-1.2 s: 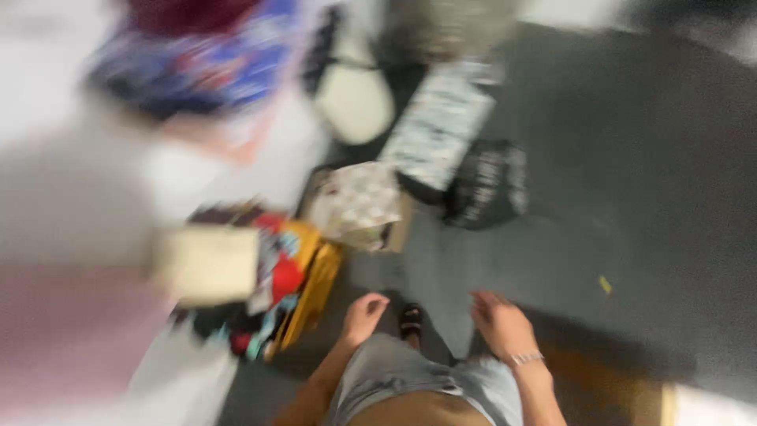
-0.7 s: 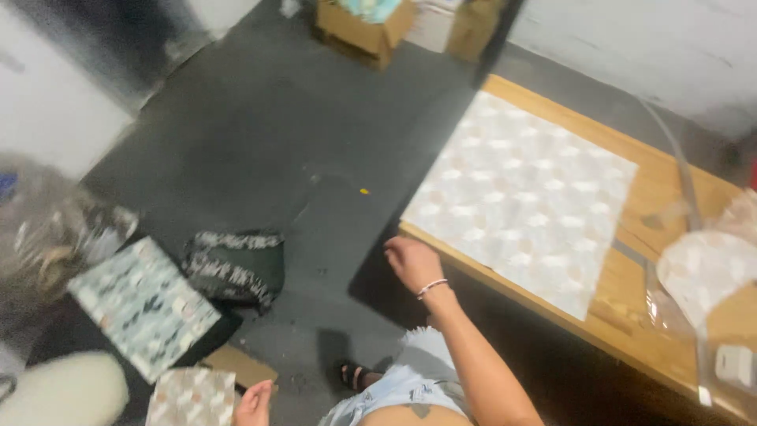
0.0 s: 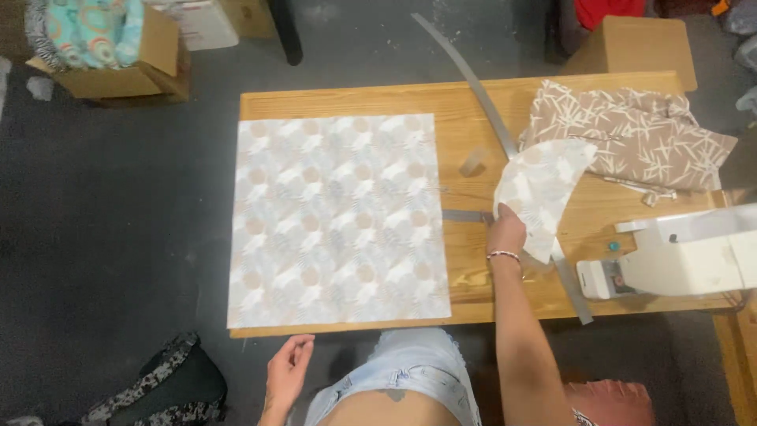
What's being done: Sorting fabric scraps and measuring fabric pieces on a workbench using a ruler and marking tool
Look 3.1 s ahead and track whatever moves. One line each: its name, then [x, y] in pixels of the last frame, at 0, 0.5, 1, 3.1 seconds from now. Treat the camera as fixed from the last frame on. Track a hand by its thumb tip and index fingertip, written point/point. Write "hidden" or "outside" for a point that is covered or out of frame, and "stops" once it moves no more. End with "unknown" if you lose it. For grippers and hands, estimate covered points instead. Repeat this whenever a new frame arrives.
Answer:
rounded pale leaf-print fabric piece: [539, 192] [565, 169] [586, 213] [250, 338]
left hand: [309, 344]/[314, 341] [346, 312]/[351, 311] [451, 253]/[432, 207] [265, 303]/[274, 304]
right hand: [488, 212]/[496, 213] [550, 214]/[536, 209] [616, 227]/[603, 229] [355, 243]/[341, 235]

